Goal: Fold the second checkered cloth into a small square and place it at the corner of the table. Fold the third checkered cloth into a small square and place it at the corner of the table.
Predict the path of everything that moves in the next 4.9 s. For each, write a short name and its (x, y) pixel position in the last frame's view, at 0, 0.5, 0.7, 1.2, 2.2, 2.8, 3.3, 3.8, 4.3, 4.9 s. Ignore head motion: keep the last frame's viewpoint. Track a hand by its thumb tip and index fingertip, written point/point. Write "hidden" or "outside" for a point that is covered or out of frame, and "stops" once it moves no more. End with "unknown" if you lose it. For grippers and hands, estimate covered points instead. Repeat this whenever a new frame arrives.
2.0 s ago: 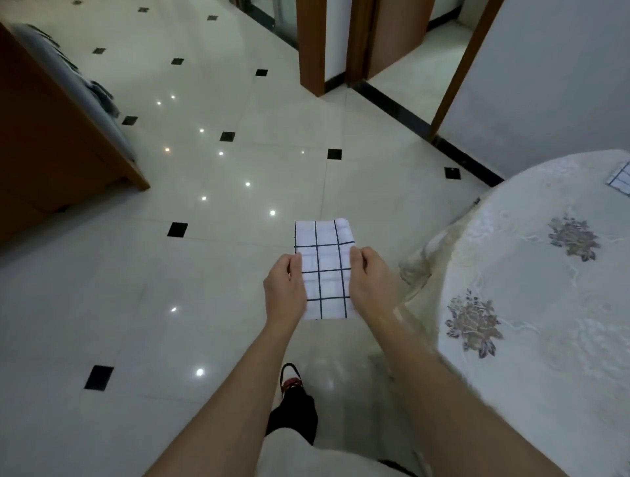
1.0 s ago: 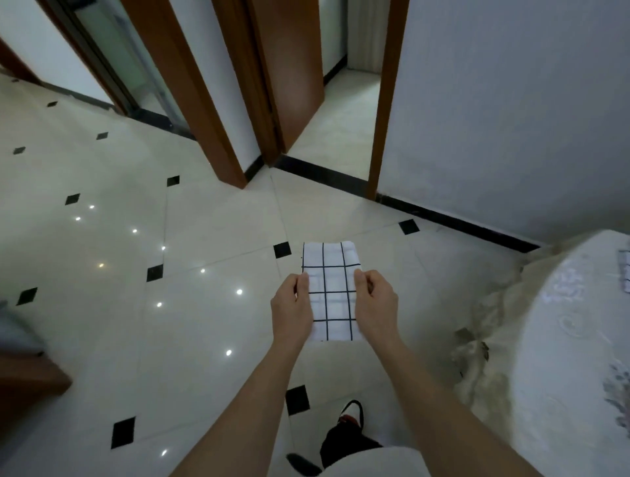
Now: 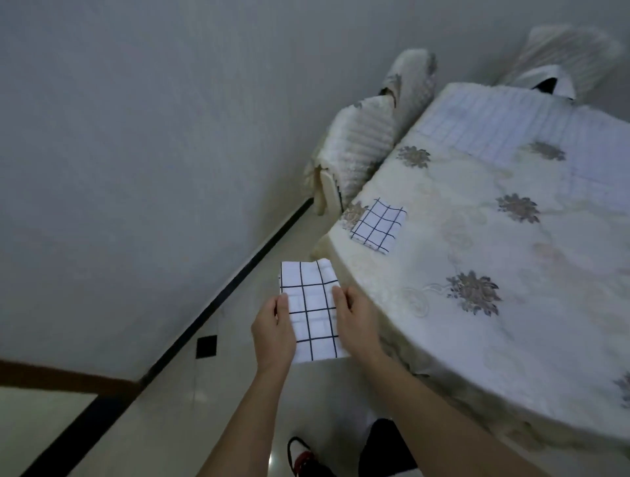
white cloth with black checks: (311, 311) (422, 276) (437, 264) (435, 257) (442, 253) stops
left hand: (282, 297)/(292, 316) (410, 251)/(407, 268) (426, 239)/(424, 252) (428, 230)/(422, 240) (477, 187)/(480, 173) (538, 134)/(534, 117) (423, 120)/(417, 106) (287, 113)/(276, 95) (263, 81)/(260, 65) (311, 55)/(315, 51)
right hand: (336, 288)/(335, 307) (458, 267)/(448, 283) (470, 256)/(465, 268) (463, 251)/(457, 263) (516, 196)/(527, 196) (558, 138)/(584, 121) (442, 124)/(452, 109) (308, 111)/(311, 91) (277, 78)/(285, 66) (328, 64)/(337, 55)

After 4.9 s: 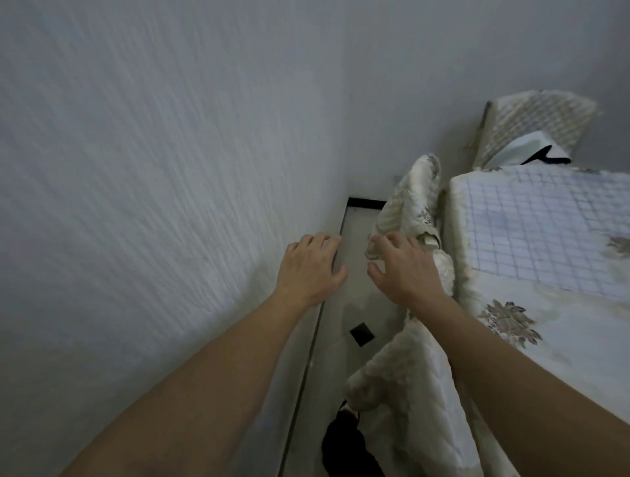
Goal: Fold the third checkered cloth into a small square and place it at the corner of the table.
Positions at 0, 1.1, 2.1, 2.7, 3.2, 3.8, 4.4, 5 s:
white cloth with black checks: (537, 236) (537, 236) (537, 236) (537, 236) (537, 236) (524, 233) (509, 221) (508, 225)
left hand: (345, 265)/(335, 241) (389, 135)/(387, 127) (507, 156)/(521, 157) (471, 203)/(494, 208) (467, 205)/(482, 209) (473, 194)/(481, 203) (468, 174)/(468, 193) (524, 178)/(527, 189)
right hand: (370, 264)/(374, 242) (413, 149)/(419, 140) (513, 177)/(531, 175) (472, 221)/(505, 230) (467, 223)/(488, 232) (479, 244)/(493, 243) (465, 239)/(475, 233) (538, 227)/(544, 236)

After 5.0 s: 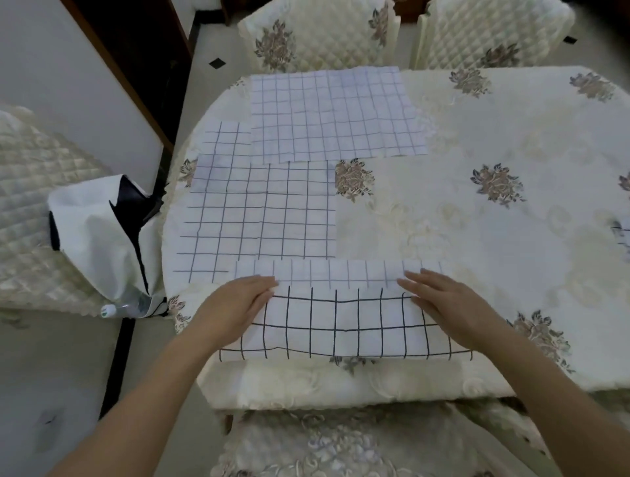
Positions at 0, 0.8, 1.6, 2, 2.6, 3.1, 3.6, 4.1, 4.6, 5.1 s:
white cloth with black checks: (343, 313) (341, 303) (341, 304) (343, 304) (335, 304) (332, 305) (340, 302) (346, 317) (352, 317) (406, 319)
left hand: (272, 290)/(277, 280) (307, 325)/(307, 293) (342, 307)/(338, 275) (295, 304)/(283, 273) (300, 302)/(293, 269) (291, 304)/(283, 272) (417, 299)/(437, 292) (433, 299)/(449, 295) (449, 296)/(464, 292) (512, 268)/(518, 266)
right hand: (416, 297)/(401, 282) (378, 310)/(381, 281) (344, 296)/(359, 266) (376, 286)/(389, 257) (340, 297)/(355, 265) (401, 297)/(424, 267) (453, 324)/(465, 317) (443, 311)/(459, 316) (464, 308)/(467, 311) (542, 295)/(531, 309)

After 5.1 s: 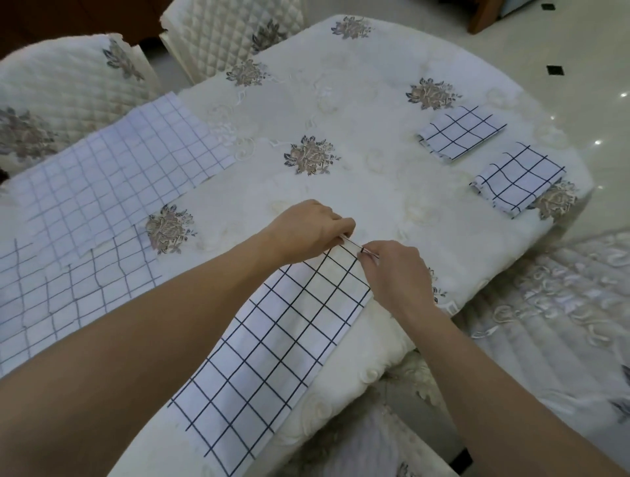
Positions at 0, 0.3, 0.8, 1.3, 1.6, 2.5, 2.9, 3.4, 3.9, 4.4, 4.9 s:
white cloth with black checks: (274, 349) (242, 382) (212, 408) (220, 391) (218, 402) (241, 393) (225, 389) (237, 390) (243, 383) (251, 381) (243, 383)
left hand: (336, 238)/(337, 235) (294, 274)/(300, 269) (175, 405)/(185, 401) (176, 432)/(181, 425) (184, 443)/(185, 429) (226, 432)/(222, 382) (260, 432)/(256, 376) (262, 432)/(262, 379) (273, 425)/(269, 373) stops
right hand: (368, 251)/(368, 269) (319, 289)/(319, 298) (219, 441)/(219, 428) (227, 472)/(225, 464) (262, 440)/(277, 417) (321, 360)/(339, 315) (256, 369)/(288, 325) (311, 382)/(312, 332) (315, 354)/(316, 331) (324, 335)/(324, 324) (266, 362)/(301, 322)

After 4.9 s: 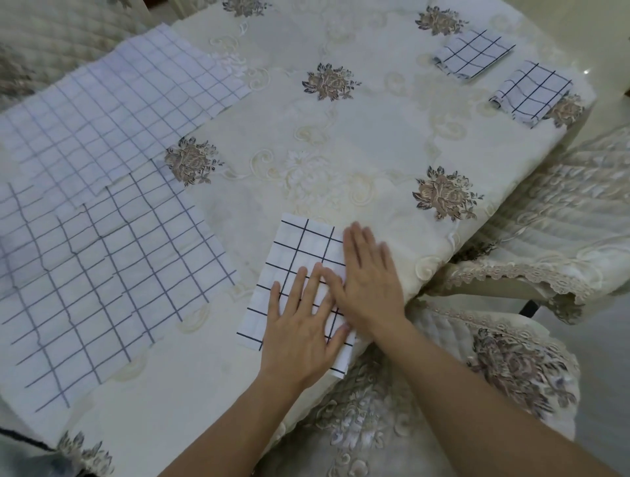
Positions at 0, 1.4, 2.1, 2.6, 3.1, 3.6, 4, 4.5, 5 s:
white cloth with black checks: (305, 291) (312, 288) (312, 293) (309, 298) (311, 294) (327, 227) (327, 222) (318, 233) (314, 237)
left hand: (346, 322)/(332, 279) (309, 284)/(306, 244) (313, 285)/(307, 240) (307, 225)/(315, 216) (313, 225)/(314, 219) (320, 167)/(324, 151) (334, 255)/(345, 239) (330, 259)/(343, 239) (306, 283)/(307, 258)
right hand: (327, 266)/(352, 231) (294, 290)/(332, 259) (317, 306)/(363, 272) (356, 238)/(370, 236) (350, 240)/(360, 232) (363, 187)/(366, 185) (361, 185)/(361, 185) (349, 225)/(340, 213) (335, 263)/(325, 253)

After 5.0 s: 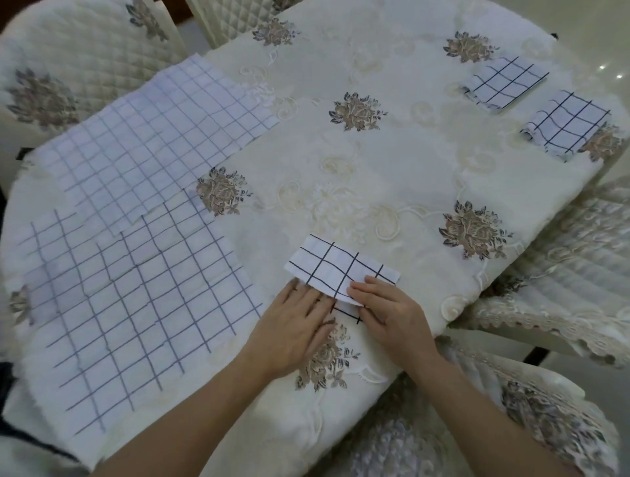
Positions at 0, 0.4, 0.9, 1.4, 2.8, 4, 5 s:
white cloth with black checks: (341, 276) (340, 281) (341, 284) (353, 287) (358, 291) (346, 286) (350, 283)
left hand: (333, 323)/(333, 296) (316, 347)/(316, 309) (310, 335)/(307, 317) (348, 281)/(358, 251) (345, 292)/(347, 252) (312, 320)/(318, 324) (329, 304)/(329, 316)
right hand: (362, 304)/(351, 291) (357, 315)/(349, 300) (351, 323)/(346, 308) (350, 312)/(351, 293) (369, 310)/(398, 272) (375, 250)/(369, 245) (352, 268)/(346, 268)

